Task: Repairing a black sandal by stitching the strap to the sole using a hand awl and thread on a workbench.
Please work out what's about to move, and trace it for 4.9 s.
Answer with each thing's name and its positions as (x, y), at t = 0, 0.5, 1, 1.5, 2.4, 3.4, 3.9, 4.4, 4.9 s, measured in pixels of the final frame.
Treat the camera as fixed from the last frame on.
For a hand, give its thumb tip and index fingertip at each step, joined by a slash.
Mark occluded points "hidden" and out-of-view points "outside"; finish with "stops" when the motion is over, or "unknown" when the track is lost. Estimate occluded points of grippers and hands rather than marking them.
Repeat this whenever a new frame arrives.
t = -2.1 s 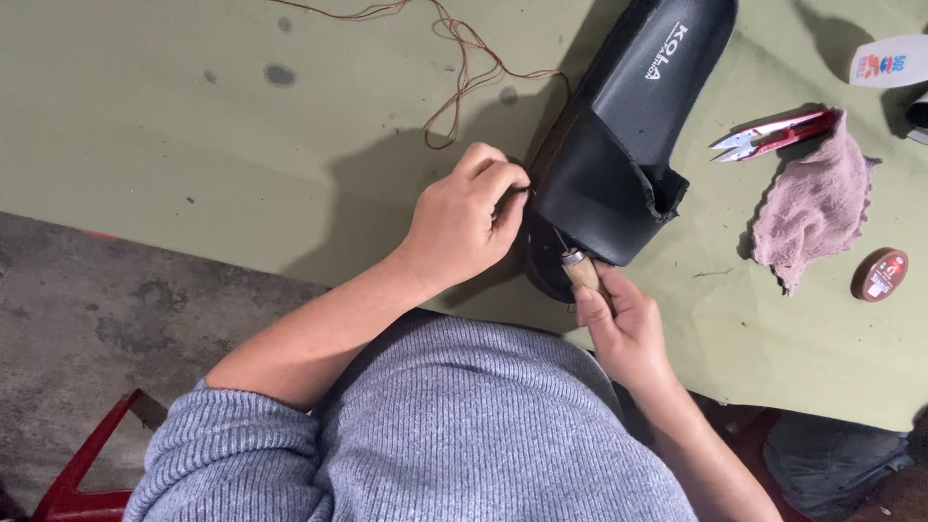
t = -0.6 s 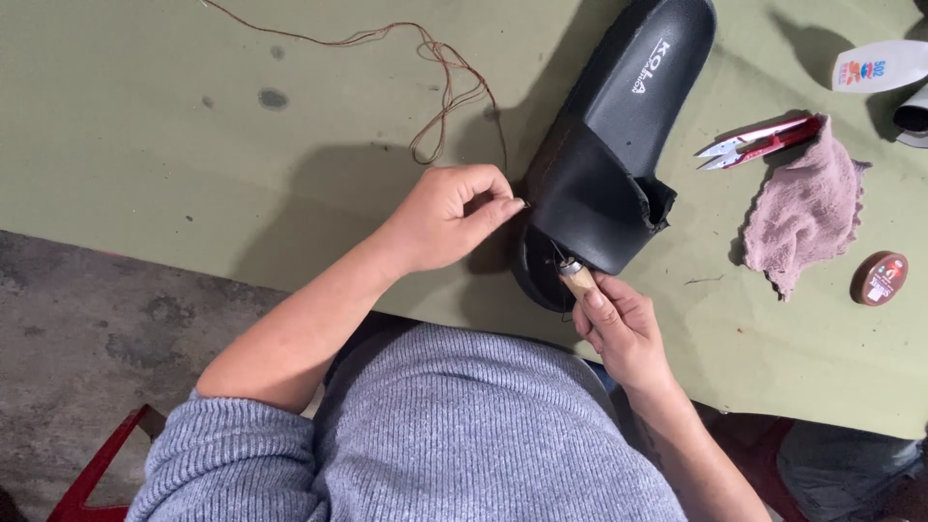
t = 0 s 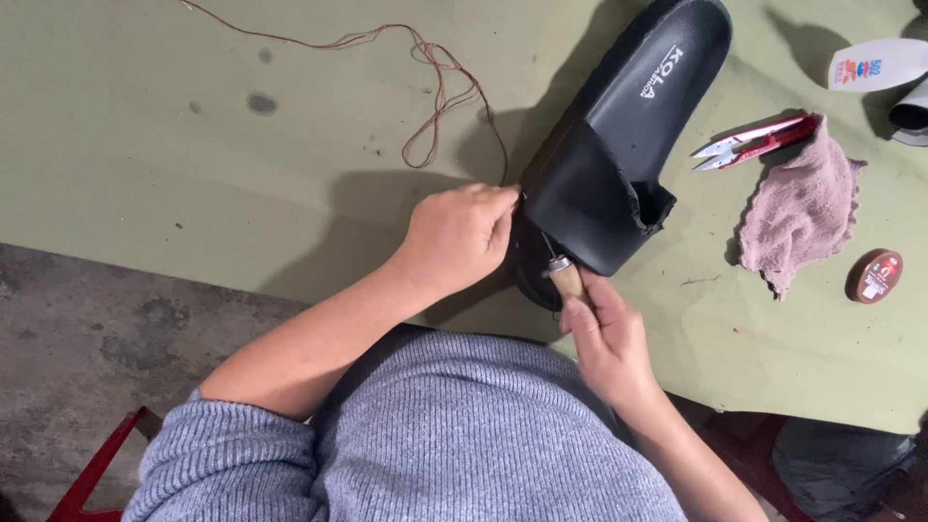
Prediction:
black slide sandal: (616, 148) (624, 138) (622, 141) (611, 137) (607, 146) (635, 155) (620, 144) (621, 143) (615, 161)
wooden-handled awl: (566, 277) (565, 269) (570, 268) (568, 273) (582, 290) (595, 305) (601, 295) (620, 293) (630, 314)
left hand: (504, 207)/(520, 203) (503, 209)/(512, 202) (505, 195)/(496, 198) (495, 166)/(485, 172) (606, 57)/(636, 27) (665, 173)/(603, 189) (644, 189)/(590, 198) (646, 199)/(596, 199) (648, 181)/(587, 183)
right hand: (573, 299)/(560, 279) (563, 291)/(567, 263) (576, 290)/(568, 270) (576, 292)/(568, 272) (583, 309)/(599, 278) (608, 321)/(581, 280) (606, 319)/(610, 276) (617, 318)/(611, 265) (641, 340)/(632, 289)

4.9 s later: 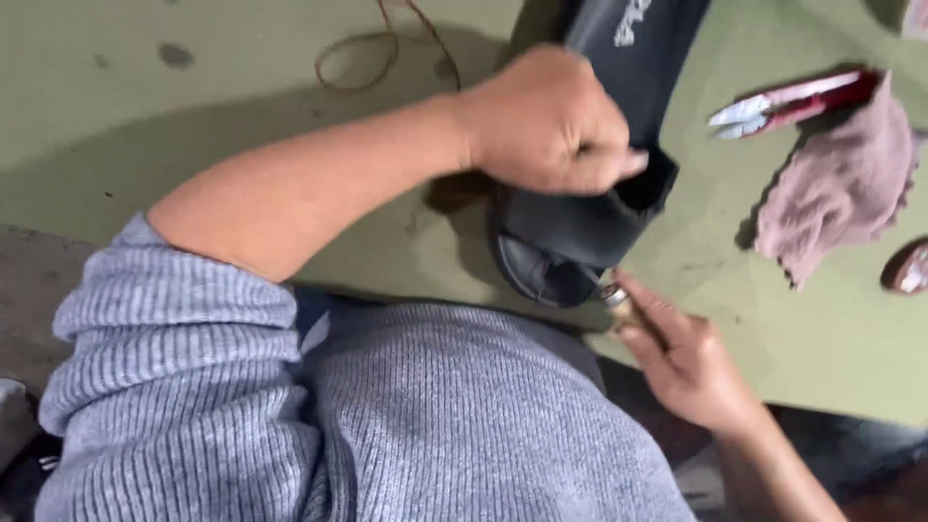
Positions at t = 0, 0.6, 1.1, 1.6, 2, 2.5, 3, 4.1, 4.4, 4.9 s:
black slide sandal: (606, 130) (613, 158) (620, 186) (617, 179) (611, 185) (607, 177) (607, 166) (650, 102) (584, 181) (564, 110)
wooden-handled awl: (618, 302) (652, 365) (662, 336) (659, 329) (655, 320) (647, 322) (625, 445) (514, 435) (614, 457) (611, 302)
brown thread: (389, 43) (364, 118) (385, 118) (378, 102) (366, 101) (357, 103) (365, 110) (300, 40) (331, 176) (357, 68)
right hand: (625, 332)/(623, 274) (661, 413)/(667, 356) (691, 375)/(702, 365) (691, 376)/(700, 364) (689, 369)/(698, 363) (688, 376)/(691, 370) (565, 508)/(592, 486) outside/(475, 487) outside (655, 356)/(691, 352)

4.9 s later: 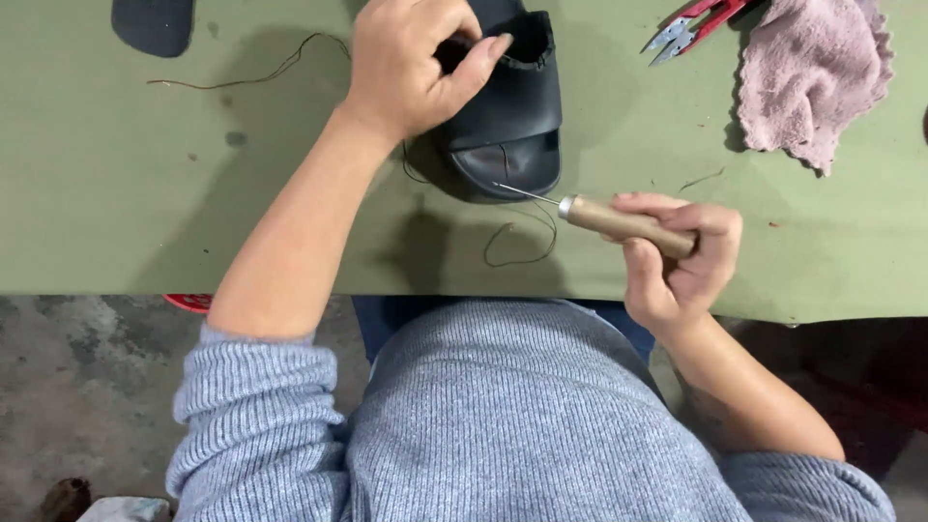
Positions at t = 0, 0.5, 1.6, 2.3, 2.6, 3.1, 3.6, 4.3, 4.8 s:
black slide sandal: (500, 80) (479, 56) stops
wooden-handled awl: (594, 216) (596, 228) (608, 167) (586, 159) stops
brown thread: (302, 51) (356, 65) (362, 73) (349, 68) (348, 63) (330, 86) (392, 92) (343, 64) (349, 65)
left hand: (499, 37)/(465, 49) (481, 192)/(487, 170) (463, 172)/(496, 153) (452, 185)/(479, 163) (459, 183)/(461, 189) (497, 372)/(509, 374) (198, 345)/(209, 336) (427, 156)/(422, 155) (431, 169)/(414, 134)
right hand: (639, 236)/(673, 223) (623, 260)/(663, 245) (537, 221)/(549, 212) (564, 289)/(555, 291) (519, 259)/(523, 256) (483, 290)/(464, 281) (705, 272)/(707, 275) (505, 182)/(508, 172) (509, 192)/(510, 189)

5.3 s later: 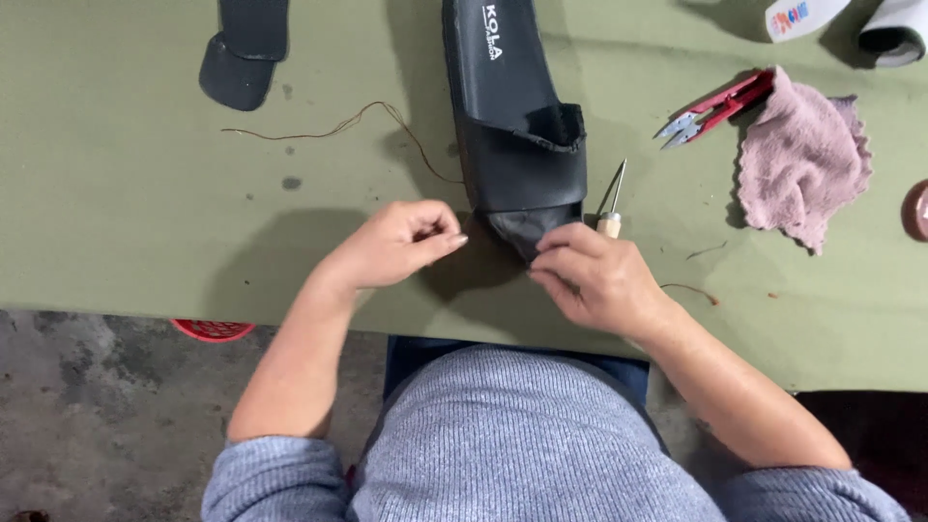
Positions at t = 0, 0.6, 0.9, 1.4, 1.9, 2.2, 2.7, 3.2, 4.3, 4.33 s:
black slide sandal: (516, 113) (513, 125) (512, 123) (511, 111) (507, 117) (508, 123) (510, 126) (513, 126) (515, 136) (517, 135)
wooden-handled awl: (609, 222) (609, 222) (609, 222) (609, 222) (609, 222) (609, 222) (609, 222) (609, 222) (602, 242) (606, 240)
brown thread: (403, 128) (367, 185) (290, 212) (314, 186) (308, 185) (307, 195) (294, 197) (245, 235) (240, 187) (240, 187)
left hand: (456, 238)/(452, 247) (236, 153)/(240, 171) (125, 164)/(135, 185) (477, 229)/(465, 203) (454, 197)/(464, 213) (438, 187)/(444, 208) (392, 169)/(392, 190) (102, 187)/(119, 197) (507, 222)/(476, 178) (501, 217)/(476, 174)
right hand: (538, 272)/(539, 270) (538, 249)/(540, 254) (539, 241)/(540, 249) (528, 255)/(533, 256) (525, 256)/(530, 256) (523, 252)/(525, 251) (526, 249)/(531, 252) (650, 276)/(652, 273) (569, 275)/(599, 221) (581, 272)/(603, 220)

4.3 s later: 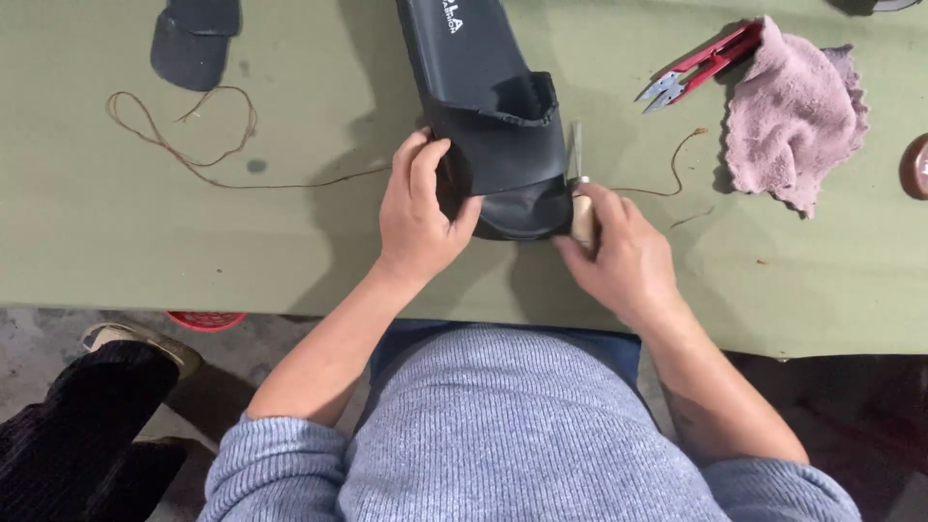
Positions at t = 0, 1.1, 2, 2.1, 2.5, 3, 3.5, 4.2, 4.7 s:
black slide sandal: (487, 101) (463, 92) (460, 98) (460, 97) (461, 94) (459, 96) (460, 98) (463, 89) (463, 90)
wooden-handled awl: (583, 209) (504, 218) (493, 213) (493, 211) (499, 212) (493, 207) stops
left hand: (473, 190)/(442, 145) (387, 174)/(383, 130) (414, 182)/(408, 116) (413, 182)/(408, 114) (412, 182)/(409, 114) (411, 180)/(407, 114) (412, 179)/(407, 114) (418, 187)/(412, 108) (418, 188)/(413, 106)
right hand: (561, 244)/(582, 188) (520, 236)/(510, 197) (509, 227)/(505, 193) (509, 224)/(509, 203) (512, 230)/(520, 204) (505, 220)/(507, 191) (503, 221)/(504, 187) (507, 214)/(513, 195) (509, 218)/(508, 194)

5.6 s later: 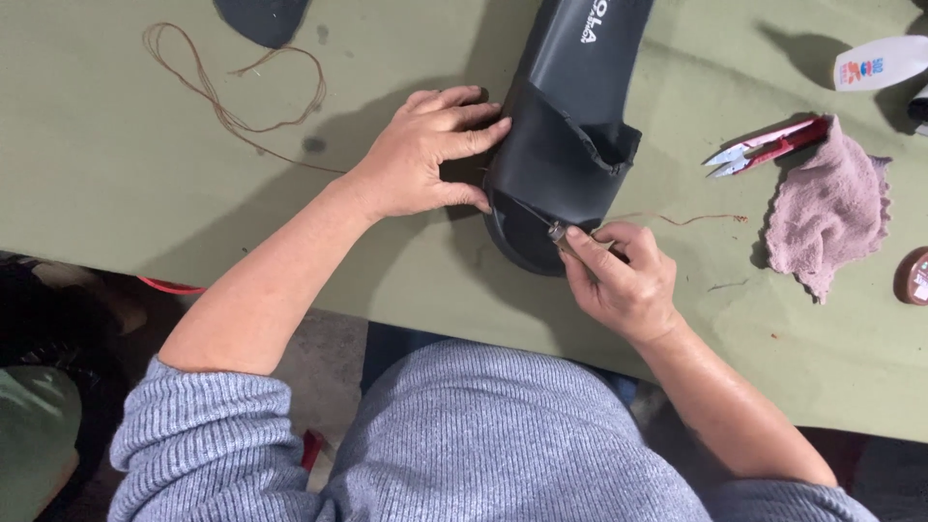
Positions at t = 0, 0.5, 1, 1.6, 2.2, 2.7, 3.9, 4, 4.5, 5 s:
black slide sandal: (570, 119) (610, 147) (615, 155) (618, 147) (619, 146) (621, 146) (625, 153) stops
wooden-handled awl: (566, 239) (607, 268) (603, 272) (596, 260) (585, 255) (580, 250) (594, 262) (595, 262) (591, 266) (589, 268)
brown thread: (236, 128) (236, 128) (236, 128) (236, 128) (236, 128) (236, 128) (256, 135) stops
left hand: (491, 206)/(512, 125) (534, 242)/(556, 167) (525, 230)/(560, 159) (521, 242)/(559, 153) (523, 243)/(561, 153) (523, 240)/(558, 156) (515, 199)/(514, 192) (516, 201)/(514, 198) (508, 204)/(505, 211) (502, 192)/(499, 197)
right hand: (569, 240)/(573, 233) (605, 280)/(623, 260) (600, 279)/(622, 272) (592, 265)/(594, 274) (590, 276)/(582, 278) (593, 271)/(578, 276) (596, 280)/(639, 264) (595, 280)/(638, 266) (590, 283)/(620, 269) (590, 295)/(602, 266)

